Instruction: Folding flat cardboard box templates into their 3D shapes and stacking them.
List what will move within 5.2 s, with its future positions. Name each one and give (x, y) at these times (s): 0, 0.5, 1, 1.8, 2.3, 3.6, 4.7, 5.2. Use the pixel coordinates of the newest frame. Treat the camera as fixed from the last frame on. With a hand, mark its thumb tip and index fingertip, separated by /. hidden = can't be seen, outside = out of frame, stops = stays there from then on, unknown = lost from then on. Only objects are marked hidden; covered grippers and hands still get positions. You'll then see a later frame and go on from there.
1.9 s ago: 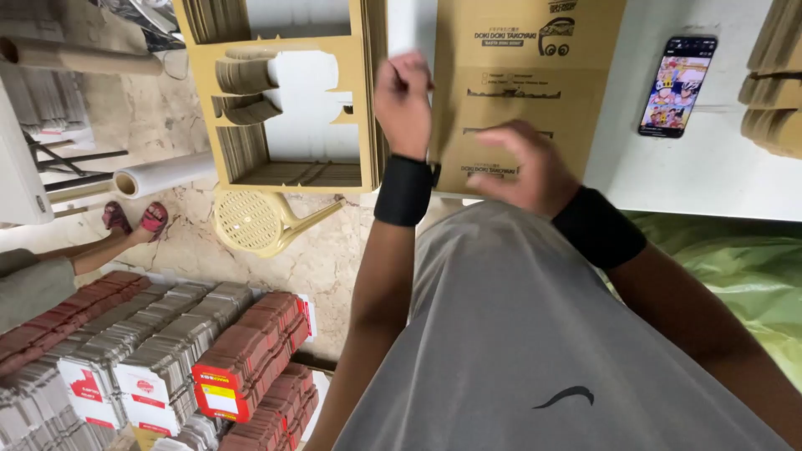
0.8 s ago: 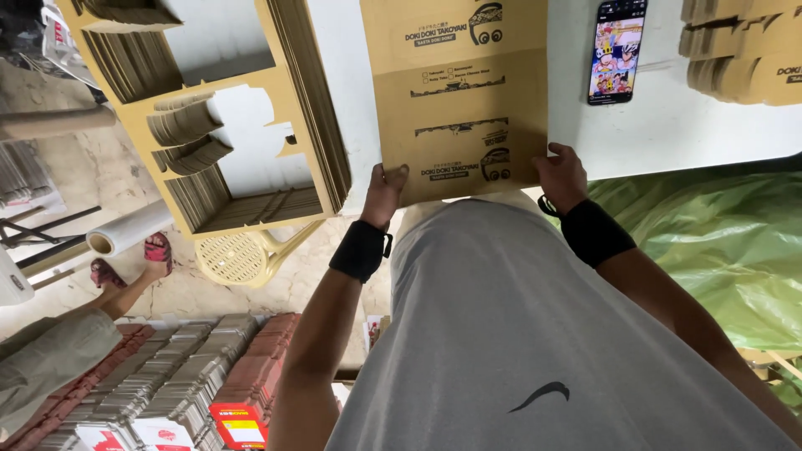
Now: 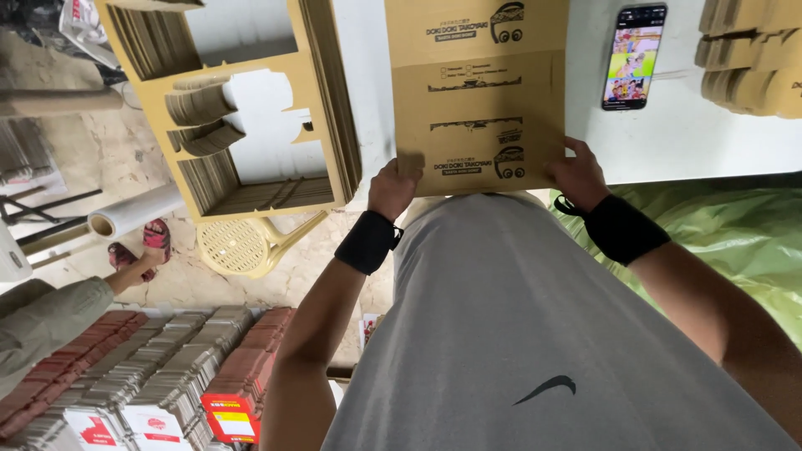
stack of printed brown cardboard box sheets: (477, 65) (477, 65) (476, 65) (479, 72) (476, 27) (473, 4) (472, 59) (480, 59)
left hand: (420, 171)/(406, 165) (416, 168)/(407, 162) (420, 150)/(416, 145) (392, 144)/(387, 127) outside outside (424, 173)/(385, 148) (425, 199)/(397, 147)
right hand: (542, 167)/(562, 141) (540, 158)/(560, 141) (562, 143)/(568, 141) (582, 84)/(579, 75) outside outside (532, 167)/(563, 129) (535, 189)/(550, 136)

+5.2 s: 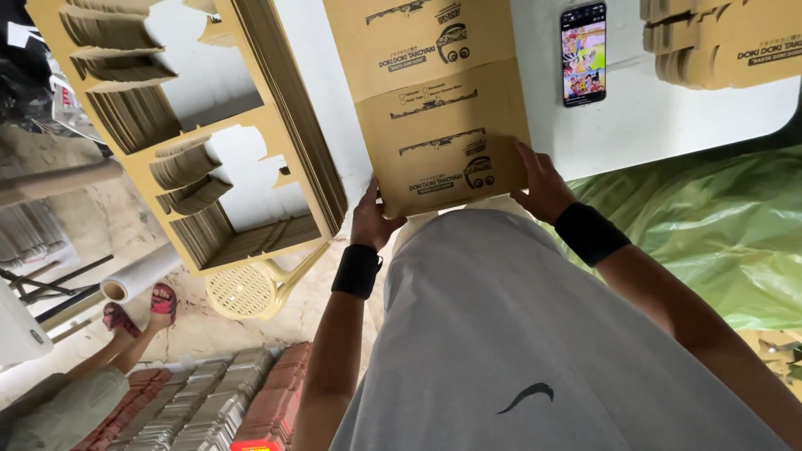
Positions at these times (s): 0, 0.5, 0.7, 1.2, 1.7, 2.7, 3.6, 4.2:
left hand: (408, 221)/(374, 175) (409, 218)/(375, 179) (412, 223)/(374, 180) (397, 199)/(374, 174) (393, 191)/(379, 181) (400, 193)/(394, 188) (405, 179)/(392, 195) (405, 170)/(386, 180)
right hand: (514, 193)/(519, 141) (513, 194)/(523, 149) (513, 193)/(525, 149) (526, 162)/(534, 138) (525, 164)/(534, 140) (399, 189)/(423, 195) (431, 209)/(438, 208) (429, 205)/(436, 206)

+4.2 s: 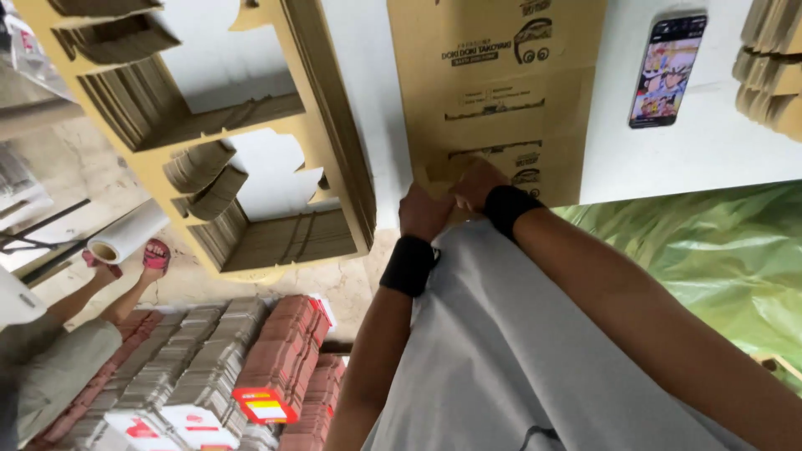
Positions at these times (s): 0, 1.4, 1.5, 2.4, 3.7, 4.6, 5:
left hand: (461, 184)/(433, 185) (425, 139)/(424, 132) (439, 136)/(425, 142) (440, 117)/(421, 120) (431, 115)/(412, 120) (436, 110)/(422, 101) (455, 134)/(437, 123)
right hand: (467, 203)/(473, 205) (452, 142)/(464, 159) (438, 147)/(461, 169) (442, 132)/(451, 154) (440, 123)/(463, 145) (446, 111)/(452, 147) (451, 134)/(459, 155)

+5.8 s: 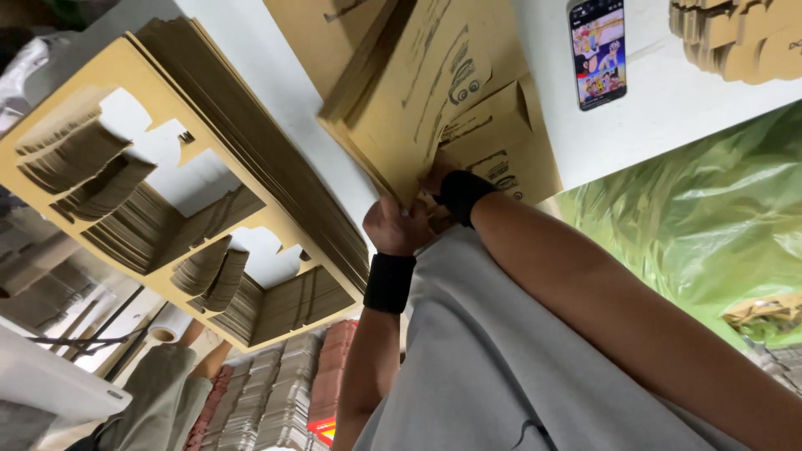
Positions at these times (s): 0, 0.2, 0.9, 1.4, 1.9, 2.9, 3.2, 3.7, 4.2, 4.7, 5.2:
stack of printed brown cardboard box sheets: (445, 106) (436, 110) (433, 108) (435, 112) (444, 121) (437, 119) (431, 112) (408, 107) (439, 109) (444, 122) (451, 132)
left hand: (407, 202)/(400, 213) (380, 170)/(362, 161) (408, 206)/(389, 203) (418, 210)/(399, 207) (400, 201)/(392, 202) (406, 211)/(391, 210) (413, 206)/(390, 206) (423, 196)/(404, 193) (424, 218)/(389, 205) (429, 231)/(396, 214) (434, 236)/(384, 212)
right hand: (415, 170)/(430, 177) (411, 175)/(425, 177) (420, 194)/(438, 210) (415, 200)/(433, 210) (407, 221)/(443, 231) (411, 218)/(436, 224) (421, 209)/(437, 216) (425, 237)/(421, 227) (424, 219)/(437, 219) (533, 164)/(547, 162) (521, 174)/(519, 174)

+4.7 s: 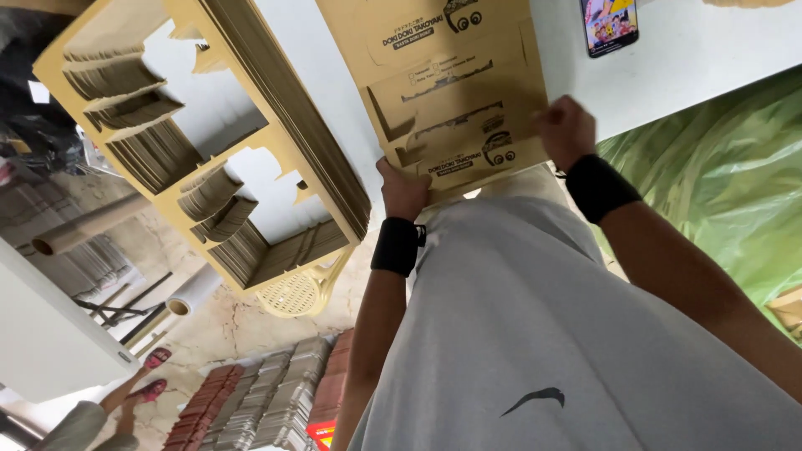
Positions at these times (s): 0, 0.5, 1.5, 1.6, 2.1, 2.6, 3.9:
left hand: (424, 177)/(393, 161) (425, 171)/(377, 143) (532, 120)/(470, 53) (533, 123)/(470, 62) (531, 123)/(465, 63) (512, 160)/(487, 82) (511, 157)/(485, 86)
right hand: (535, 118)/(551, 119) (517, 112)/(517, 120) (547, 115)/(541, 114) (545, 116)/(541, 119) (540, 115)/(542, 117) (548, 151)/(549, 162) (515, 143)/(520, 155)

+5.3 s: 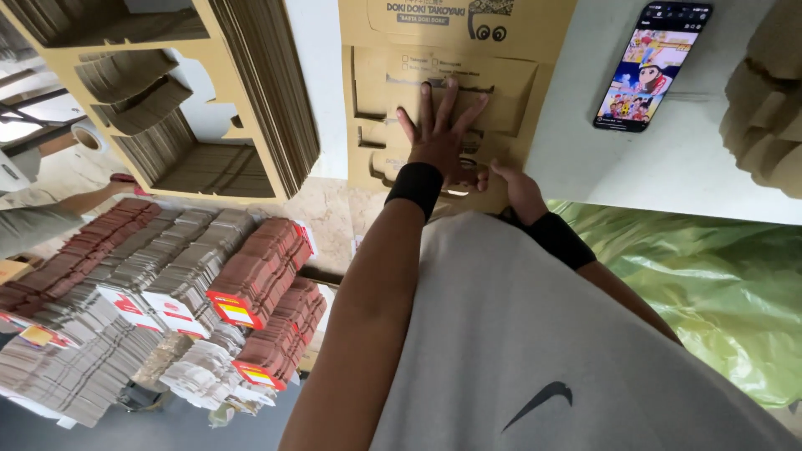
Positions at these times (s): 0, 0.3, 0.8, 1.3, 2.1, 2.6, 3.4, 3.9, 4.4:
left hand: (479, 180)/(486, 97) (472, 180)/(491, 93) (472, 169)/(489, 91) (475, 176)/(491, 96) (511, 150)/(491, 63) (503, 151)/(491, 62) (500, 157)/(492, 62) (500, 146)/(493, 61) (487, 137)/(495, 61)
right hand: (465, 153)/(481, 163) (467, 155)/(470, 168) (513, 165)/(502, 183) (508, 155)/(525, 159) (504, 141)/(513, 165) (498, 144)/(518, 164) (494, 142)/(515, 167) (495, 143)/(500, 165) (470, 132)/(507, 140)

